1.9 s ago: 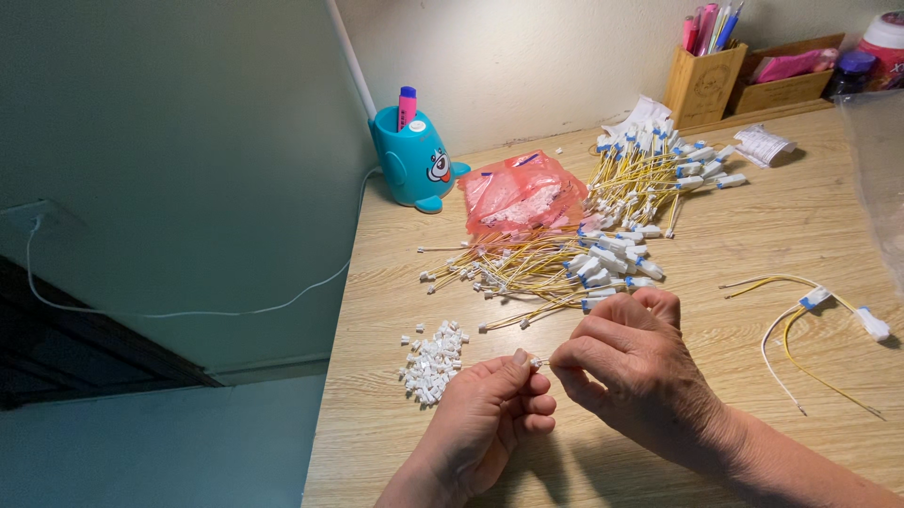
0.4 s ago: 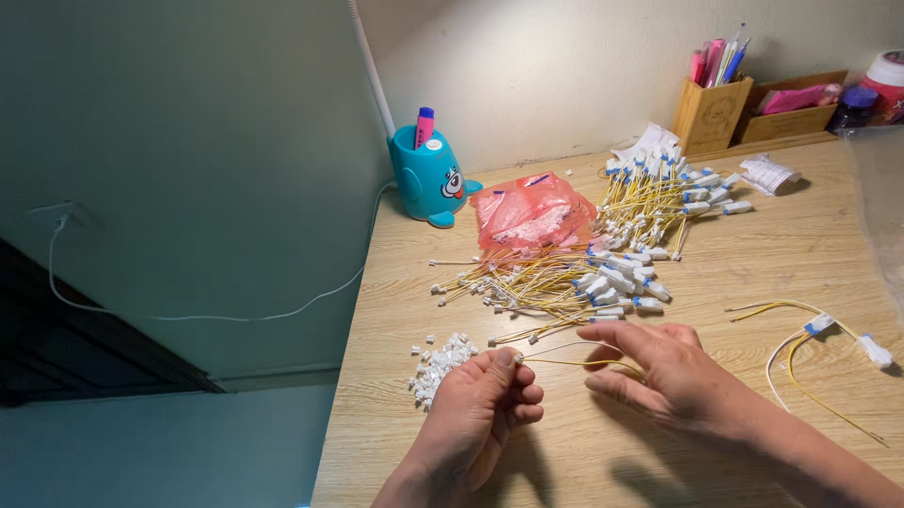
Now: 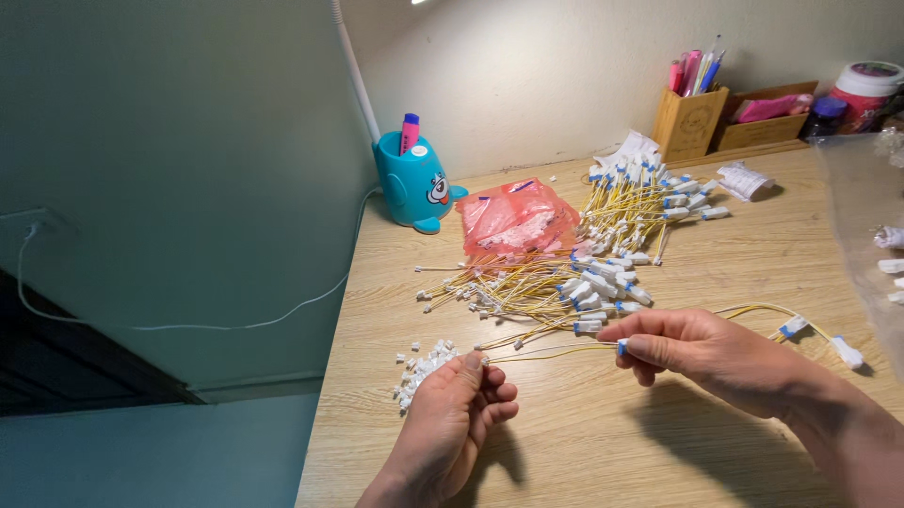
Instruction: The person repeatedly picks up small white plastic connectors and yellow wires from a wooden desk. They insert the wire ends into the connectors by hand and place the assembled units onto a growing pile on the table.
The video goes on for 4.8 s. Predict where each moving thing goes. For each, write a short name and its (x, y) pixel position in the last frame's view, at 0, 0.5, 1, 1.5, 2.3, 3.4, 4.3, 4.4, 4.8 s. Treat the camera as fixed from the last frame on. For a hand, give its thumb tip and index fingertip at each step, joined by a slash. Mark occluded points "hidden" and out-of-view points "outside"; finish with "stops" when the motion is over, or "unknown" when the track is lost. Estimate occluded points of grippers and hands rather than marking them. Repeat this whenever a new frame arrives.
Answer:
yellow and white wire with blue-white plug: (572, 349) (575, 348) (569, 337) (618, 232) hidden hidden hidden hidden hidden
yellow and white wire with blue-white plug: (791, 313) (791, 313) (791, 313) (791, 313) (787, 321) (581, 362) (595, 395) (594, 402) (583, 407)
left hand: (477, 353)/(491, 372) (482, 358)/(493, 372) (482, 352)/(492, 372) (454, 339)/(453, 326) (481, 362)/(485, 345) (529, 383)/(531, 373) (515, 373)/(508, 355) (513, 372)/(505, 351) (522, 378)/(522, 361)
right hand: (629, 347)/(599, 342) (636, 324)/(612, 334) (631, 316)/(611, 325) (615, 236)/(608, 233) (794, 307)/(793, 323) (594, 365)/(583, 360) (609, 389)/(582, 369) (607, 396)/(581, 378) (596, 399)/(570, 372)

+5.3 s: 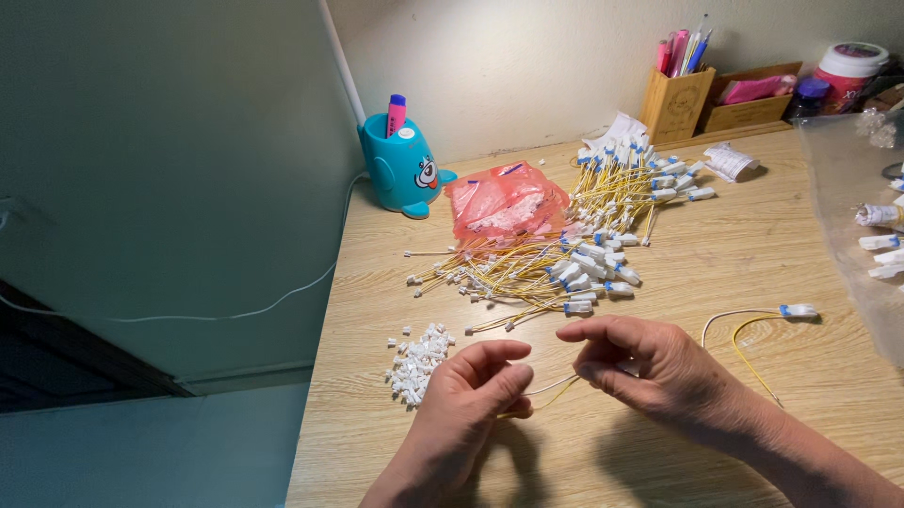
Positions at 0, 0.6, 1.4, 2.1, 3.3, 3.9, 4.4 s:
yellow and white wire with blue-white plug: (568, 382) (571, 372) (570, 357) stops
small white plastic connector: hidden hidden hidden hidden hidden (448, 341) (505, 390)
left hand: (529, 371)/(529, 351) (521, 368)/(511, 377) (493, 367)/(495, 353) (510, 373)/(508, 350) (458, 338)/(454, 340) (446, 331)/(451, 339) (507, 400)/(516, 391)
right hand: (583, 374)/(560, 337) (597, 386)/(569, 340) (632, 342)/(602, 294) (521, 374)/(523, 375) (527, 369)/(534, 380) stops

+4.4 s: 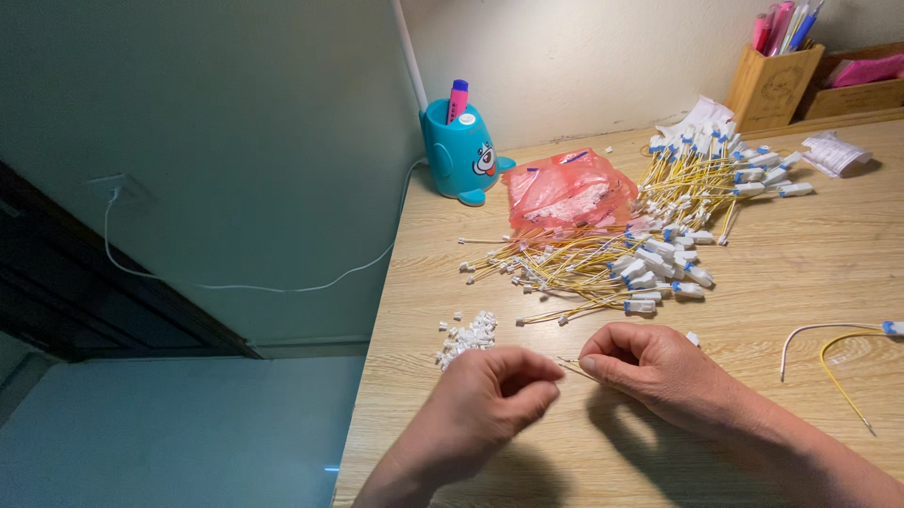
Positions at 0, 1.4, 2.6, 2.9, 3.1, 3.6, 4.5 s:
small white plastic connector: (555, 381) (567, 357) (570, 366) stops
left hand: (557, 391)/(566, 383) (567, 357)/(552, 334) (568, 363)/(554, 338) stops
right hand: (583, 363)/(586, 374) (586, 355)/(592, 370) (590, 367)/(596, 375) (595, 369)/(596, 373) (597, 369)/(596, 374) (595, 369)/(598, 373) (602, 377)/(598, 339)

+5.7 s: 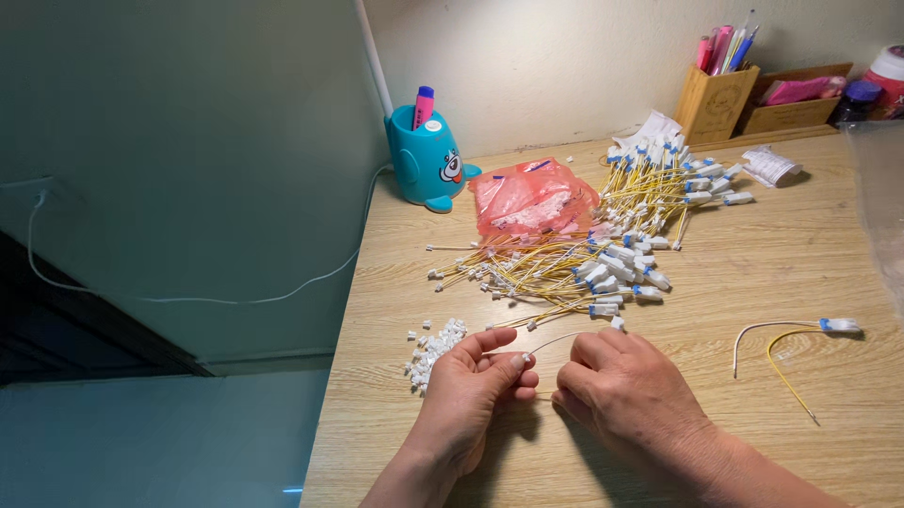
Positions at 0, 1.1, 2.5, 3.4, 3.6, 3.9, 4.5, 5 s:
small white plastic connector: (527, 357) (539, 368) (546, 375) (545, 382) (546, 381) (545, 381) (545, 377) (542, 372)
left hand: (527, 357)/(514, 335) (536, 366)/(524, 342) (545, 374)/(532, 346) (542, 378)/(527, 350) (544, 378)/(526, 351) (546, 379)/(525, 354) (546, 374)/(524, 346) (540, 370)/(522, 345)
right hand: (552, 391)/(578, 390) (561, 368)/(569, 367) (564, 368)/(581, 377) (553, 379)/(569, 386) (553, 378)/(570, 387) (551, 379)/(569, 389) (562, 380)/(572, 386) (560, 374)/(574, 383)

